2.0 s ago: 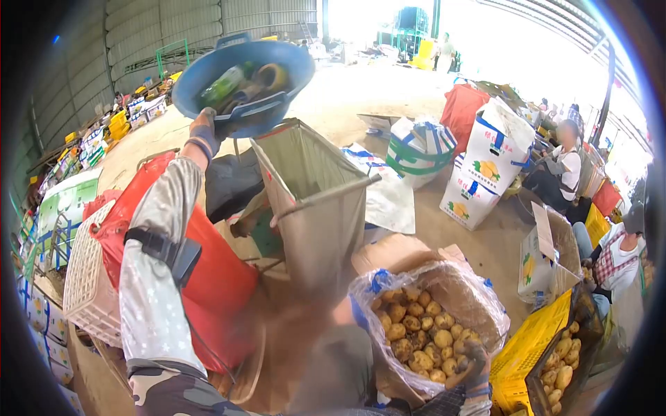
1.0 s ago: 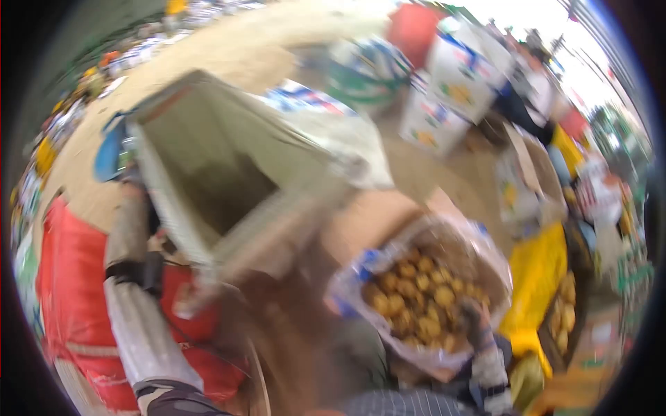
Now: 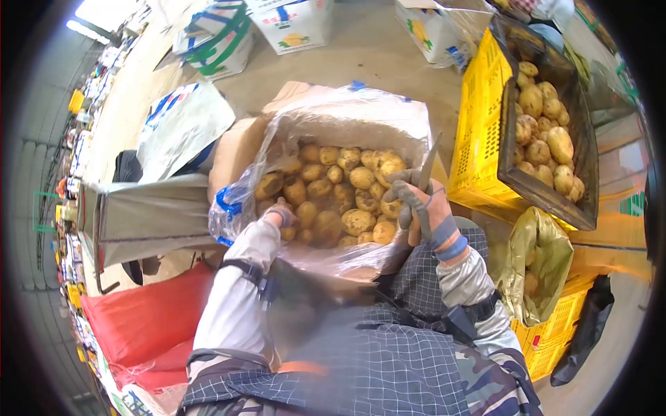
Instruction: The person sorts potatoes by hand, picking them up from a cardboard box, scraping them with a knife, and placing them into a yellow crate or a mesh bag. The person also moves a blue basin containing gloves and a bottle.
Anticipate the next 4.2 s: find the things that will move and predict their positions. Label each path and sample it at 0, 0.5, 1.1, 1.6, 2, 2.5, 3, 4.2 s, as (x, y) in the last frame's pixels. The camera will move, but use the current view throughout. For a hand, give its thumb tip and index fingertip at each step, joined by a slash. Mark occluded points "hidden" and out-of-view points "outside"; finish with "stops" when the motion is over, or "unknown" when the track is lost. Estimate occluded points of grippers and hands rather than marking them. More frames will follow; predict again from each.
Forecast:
knife with wooden handle: (421, 189) (379, 216) (388, 253) (411, 273) (424, 234) (411, 210) (380, 216) (358, 224)
smooth oval potato: hidden (332, 218) (346, 229) (369, 229) (398, 194) (370, 199) (351, 212) (335, 203)
left hand: (298, 221)/(288, 203) (317, 219)/(324, 197) (296, 254)/(304, 235) (285, 275)/(293, 251) (247, 189)/(244, 177) (308, 190)/(310, 171) (269, 193)/(284, 198) (306, 233)/(309, 213)
right hand: (402, 181)/(397, 178) (363, 239)/(372, 200) (347, 269)/(353, 215) (374, 283)/(379, 228) (418, 237)/(408, 192) (376, 234)/(374, 179) (338, 241)/(350, 186) (327, 229)/(329, 176)

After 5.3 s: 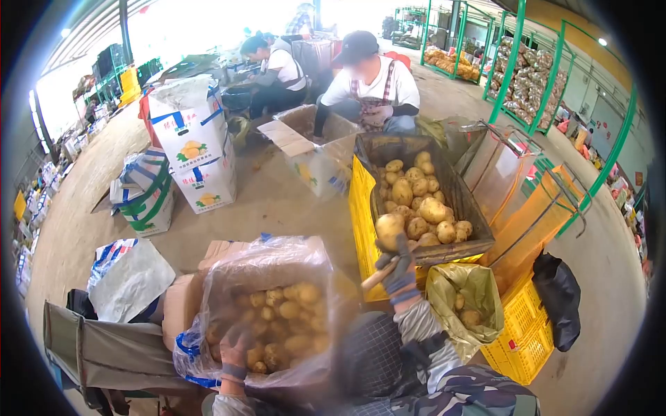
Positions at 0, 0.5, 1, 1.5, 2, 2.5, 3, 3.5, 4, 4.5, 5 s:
knife with wooden handle: (393, 265) (359, 288) (303, 296) (287, 295) (279, 320) (275, 309) (281, 317) (348, 264) (485, 327) (465, 327) (478, 327)
smooth oval potato: (390, 229) (412, 228) stops
large spotted potato: hidden hidden hidden (225, 322) (247, 319) (253, 326) (258, 331) (320, 256) (470, 307) (466, 314) hidden
left hand: (245, 331)/(246, 326) (267, 361)/(260, 350) (232, 342)/(227, 322) (227, 333)/(212, 313) (242, 331)/(234, 313) (237, 317)/(242, 310) (249, 319)/(249, 310) (255, 332)/(250, 315) (290, 339)/(288, 334) (290, 348)/(286, 342) (310, 307)/(289, 292)
right hand: (399, 238)/(391, 239) (353, 259)/(339, 259) (283, 302)/(282, 304) (272, 308)/(273, 302) (260, 320)/(254, 305) (264, 330)/(256, 305) (271, 337)/(263, 311) (348, 249)/(329, 255) (474, 304)/(482, 301) (457, 339)/(465, 323) (470, 333)/(471, 329)

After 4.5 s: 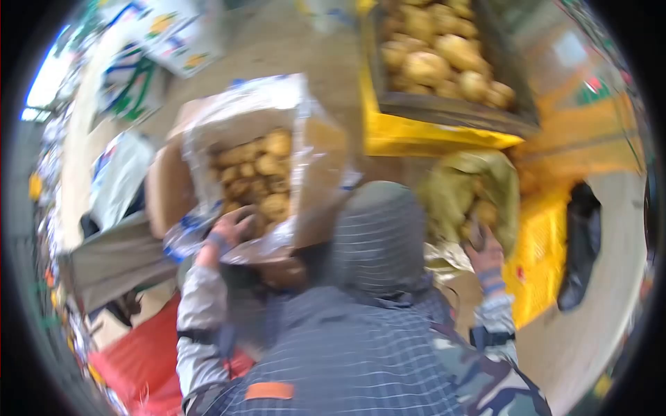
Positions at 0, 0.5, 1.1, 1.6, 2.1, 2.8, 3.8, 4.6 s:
knife with wooden handle: (476, 231) (489, 249) (218, 183) (251, 145) (229, 135) (223, 130) (215, 166) (204, 180)
small round potato: hidden hidden (207, 197) (225, 117) (211, 126) (205, 123) (192, 165) (183, 192)
left hand: (251, 218)/(252, 209) (275, 165)/(255, 147) (207, 200)/(202, 181) (214, 197)/(208, 187) (254, 167)/(242, 158) (235, 180)/(232, 172) (230, 239)/(239, 223) (158, 231)/(179, 212)
right hand: (460, 245)/(478, 224) (476, 253)/(479, 244) (203, 195)/(214, 168) (232, 117)/(234, 123) (220, 112)/(217, 124) (213, 110)/(210, 122) (195, 149)/(195, 152) (184, 188)/(190, 173)

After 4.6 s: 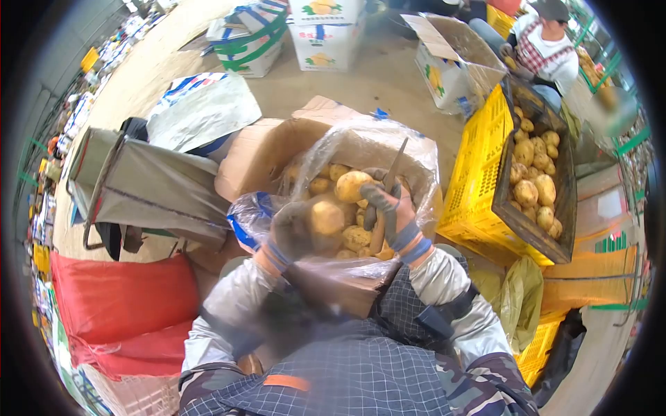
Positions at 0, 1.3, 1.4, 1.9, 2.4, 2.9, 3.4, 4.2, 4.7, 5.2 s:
knife with wooden handle: (387, 192) (415, 183) (424, 180) (413, 175) (384, 196) (517, 236) (549, 334) (557, 288) (370, 211) (372, 206)
large long potato: hidden hidden hidden (333, 206) (346, 194) (521, 186) (546, 313) hidden hidden hidden
large dirt-patched potato: hidden hidden hidden hidden hidden hidden hidden (352, 213) (324, 200) (330, 192)
left hand: (306, 206)/(332, 202) (313, 224)/(316, 209) (315, 228)/(319, 210) (325, 221)/(320, 185) (333, 214)/(327, 172) (325, 212)/(320, 205) (333, 236)/(322, 214) (340, 219)/(346, 193) (318, 204)/(320, 180) (319, 189)/(322, 173)
right hand: (367, 187)/(366, 175) (396, 178)/(392, 174) (401, 181)/(397, 176) (396, 185)/(395, 176) (365, 204)/(361, 180) (540, 203)/(523, 209) (546, 315)/(552, 317) (540, 290)/(549, 283) (369, 222)/(371, 198) (374, 217)/(371, 196)

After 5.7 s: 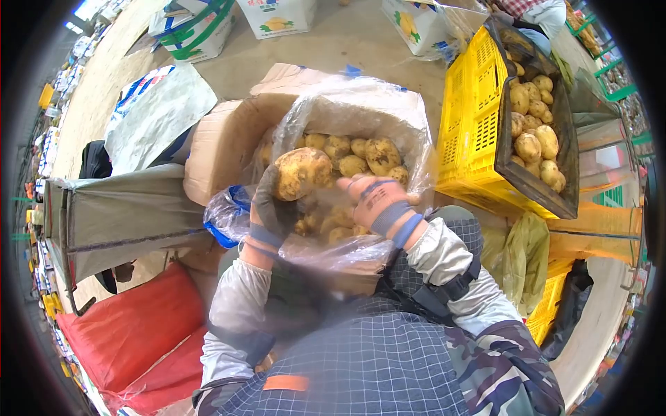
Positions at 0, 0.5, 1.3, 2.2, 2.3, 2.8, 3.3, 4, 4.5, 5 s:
knife with wooden handle: (346, 196) (355, 172) (359, 173) (373, 160) (363, 174) (355, 194) (358, 175) (442, 192) (547, 145) (590, 124)
large dirt-patched potato: (303, 174) (309, 177) (307, 178) (315, 183) (312, 179) (313, 180) (302, 178) (411, 135) (569, 140) hidden
left hand: (269, 168)/(291, 158) (273, 169)/(304, 165) (274, 166)/(304, 164) (282, 174)/(309, 165) (284, 174)/(304, 165) (288, 174)/(301, 165) (266, 175)/(295, 161) (285, 181)/(300, 173) (313, 191)/(313, 182) (357, 173)/(340, 161)
right hand: (353, 199)/(348, 179) (348, 186)/(348, 157) (359, 189)/(360, 165) (356, 171)/(359, 143) (359, 185)/(363, 159) (357, 198)/(353, 174) (358, 186)/(360, 162) (443, 141)/(428, 130) (572, 142)/(577, 147) (575, 116)/(579, 113)

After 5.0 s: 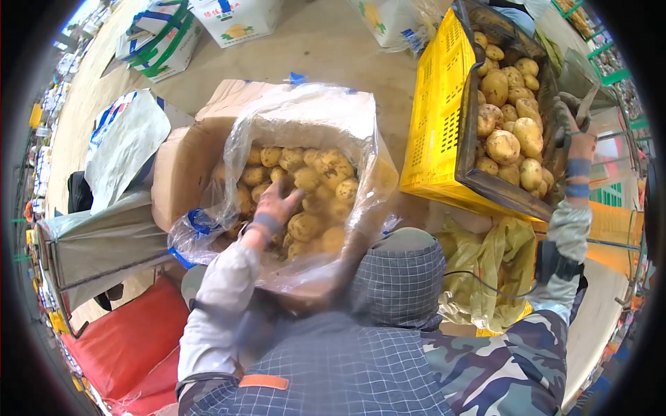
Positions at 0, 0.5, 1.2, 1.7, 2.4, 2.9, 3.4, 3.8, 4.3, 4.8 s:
knife with wooden handle: (581, 116) (518, 174) (431, 214) (550, 333) (502, 308) (504, 301) (554, 291) (499, 263) (375, 219) (304, 231)
large speckled potato: (333, 166) (338, 162) (370, 177) (550, 302) (480, 308) hidden hidden hidden hidden hidden
large pale yellow potato: hidden hidden hidden hidden hidden hidden (305, 233) (304, 228) (281, 228) (244, 245)
olive-green woven bag: (487, 270) (487, 270) (487, 270) (503, 285) (495, 308) (491, 293) (491, 300) stops
left hand: (301, 191)/(286, 179) (353, 168)/(318, 147) (330, 268)/(304, 144) (513, 253)/(503, 224) (498, 304)/(501, 293) (505, 269)/(503, 241) (295, 234)/(293, 206) (311, 246)/(307, 214) (256, 213)/(281, 210) (217, 248)/(237, 222)
right hand: (561, 108)/(567, 103) (492, 160)/(488, 145) (445, 168)/(405, 162) (569, 315)/(565, 298) (495, 314)/(501, 295) (494, 302)/(500, 291) (545, 278)/(548, 271) (486, 239)/(489, 218) (339, 218)/(345, 190) (305, 245)/(305, 213)

